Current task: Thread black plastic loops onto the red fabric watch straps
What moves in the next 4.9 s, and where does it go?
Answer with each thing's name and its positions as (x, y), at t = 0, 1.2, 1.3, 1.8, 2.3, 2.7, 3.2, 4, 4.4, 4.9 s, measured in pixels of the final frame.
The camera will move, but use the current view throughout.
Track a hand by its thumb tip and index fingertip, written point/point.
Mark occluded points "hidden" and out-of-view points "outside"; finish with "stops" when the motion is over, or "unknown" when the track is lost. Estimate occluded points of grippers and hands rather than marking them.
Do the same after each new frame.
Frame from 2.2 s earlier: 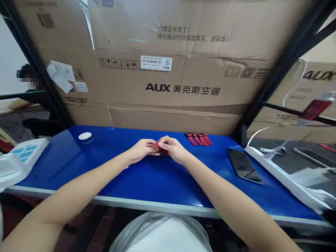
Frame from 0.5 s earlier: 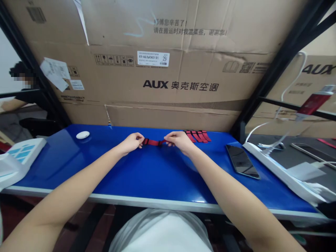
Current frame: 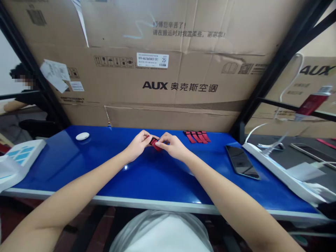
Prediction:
left hand: (153, 136)/(151, 138) (159, 146)/(160, 138) (160, 147)/(161, 140) (157, 145)/(155, 138) (156, 141)/(154, 139) (153, 145)/(152, 145) (160, 157)/(164, 154) (158, 155)/(154, 142) stops
right hand: (157, 143)/(158, 145) (159, 143)/(160, 145) (159, 144)/(160, 146) (155, 148)/(156, 139) (158, 148)/(155, 140) (165, 152)/(163, 148) (167, 150)/(166, 141) unknown

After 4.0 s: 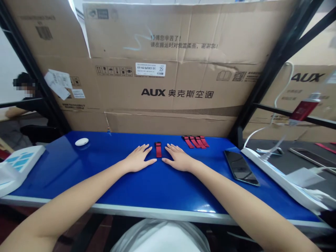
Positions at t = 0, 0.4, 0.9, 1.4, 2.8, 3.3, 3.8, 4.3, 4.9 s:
red fabric watch strap: (159, 150) (159, 150) (159, 150) (160, 156) (161, 158) (163, 146) (169, 165) (143, 157) (143, 157)
red fabric watch strap: (188, 142) (188, 142) (188, 142) (188, 142) (188, 142) (188, 142) (188, 142) (187, 139) (172, 150)
left hand: (156, 160)/(153, 148) (156, 160)/(153, 148) (156, 160)/(152, 148) (159, 163)/(159, 161) (164, 162)/(165, 157) (167, 161)/(167, 159) (158, 148)/(156, 158) (141, 148)/(138, 148) (137, 148)/(137, 146)

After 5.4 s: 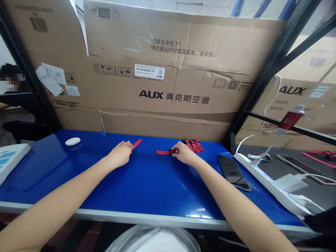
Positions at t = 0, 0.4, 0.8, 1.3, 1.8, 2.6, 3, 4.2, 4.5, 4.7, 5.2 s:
red fabric watch strap: (134, 146) (130, 151) (130, 151) (130, 151) (130, 151) (130, 151) hidden hidden hidden hidden hidden
red fabric watch strap: (165, 152) (153, 159) (154, 157) (155, 159) (161, 151) (158, 165) (129, 155) hidden hidden hidden hidden
red fabric watch strap: (190, 146) (190, 146) (190, 146) (190, 146) (190, 146) (190, 146) (188, 144) (157, 160) (156, 164) (156, 163) (155, 161)
left hand: (133, 152)/(136, 150) (158, 165)/(157, 155) (156, 162)/(159, 156) (156, 165)/(158, 158) (155, 163)/(156, 157) (156, 152)/(155, 162) (136, 145)/(132, 149) (159, 166)/(158, 158) (159, 170)/(161, 163) (158, 168)/(160, 163) (157, 166)/(160, 160)
right hand: (174, 155)/(171, 152) (158, 163)/(159, 157) (159, 161)/(161, 158) (158, 158)/(161, 160) (165, 149)/(166, 151) (162, 147)/(166, 149) (180, 152)/(182, 147) (159, 160)/(161, 158) (162, 154)/(163, 156) (159, 161)/(163, 161) (159, 160)/(162, 162)

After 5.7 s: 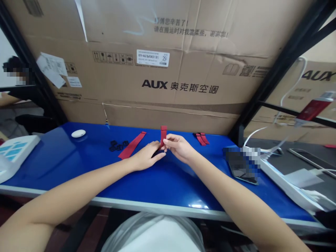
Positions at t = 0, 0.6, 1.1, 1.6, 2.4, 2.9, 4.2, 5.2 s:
red fabric watch strap: (163, 137) (164, 148) (131, 147) hidden hidden hidden hidden hidden
red fabric watch strap: (200, 139) (200, 139) (198, 136) (188, 141) (177, 147) (158, 153) (162, 153) (162, 142)
left hand: (165, 154)/(166, 151) (159, 142)/(157, 152) (145, 135)/(140, 142) (130, 136)/(125, 135) (153, 146)/(152, 140) (164, 159)/(162, 152) (161, 159)/(161, 153) (160, 145)/(157, 152)
right hand: (164, 141)/(164, 142) (168, 135)/(171, 136) (185, 145)/(187, 140) (176, 149)/(177, 144) (184, 147)/(180, 144) (160, 157)/(163, 151) (167, 153)/(170, 153) (164, 137)/(166, 139)

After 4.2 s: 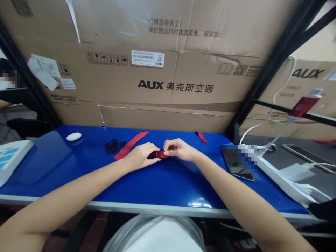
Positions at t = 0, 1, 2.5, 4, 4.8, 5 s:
red fabric watch strap: (160, 154) (159, 143) (125, 145) stops
red fabric watch strap: (202, 137) (202, 137) (173, 146) (160, 153) (160, 149) (161, 144)
left hand: (159, 160)/(159, 154) (158, 146)/(155, 153) (132, 136)/(128, 134) (160, 158)/(163, 152) (157, 155)/(157, 151) (160, 155)/(161, 149)
right hand: (165, 154)/(168, 153) (161, 138)/(164, 140) (178, 146)/(173, 138) (164, 153)/(166, 152) (163, 148)/(165, 150) (164, 143)/(165, 144)

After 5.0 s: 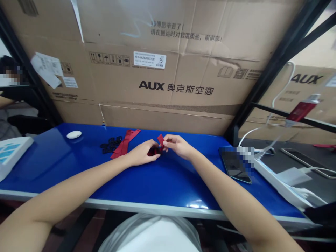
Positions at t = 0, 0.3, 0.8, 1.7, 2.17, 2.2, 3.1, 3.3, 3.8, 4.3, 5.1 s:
red fabric watch strap: (160, 143) (166, 142) (176, 148) (166, 150) (165, 149) (165, 149) (171, 142) (170, 142) (162, 151) (158, 148) (157, 150)
black plastic loop: hidden hidden hidden (154, 147) (156, 148) (156, 148) (142, 148) (143, 147) (155, 150) (159, 148) (155, 150)
left hand: (159, 155)/(160, 149) (156, 150)/(155, 153) (153, 149)/(148, 152) (156, 145)/(156, 142) (157, 146)/(158, 143) (157, 146)/(158, 143) (147, 155)/(145, 150) (149, 154)/(146, 149) (156, 149)/(155, 149) (158, 149)/(158, 147) (155, 150)/(156, 148)
right hand: (163, 143)/(164, 144) (173, 137)/(174, 138) (190, 133)/(187, 139) (163, 148)/(164, 151) (164, 147)/(163, 149) (163, 147)/(163, 149) (169, 135)/(171, 138) (166, 137)/(169, 140) (161, 149)/(162, 152) (160, 148)/(157, 145) (160, 150)/(161, 152)

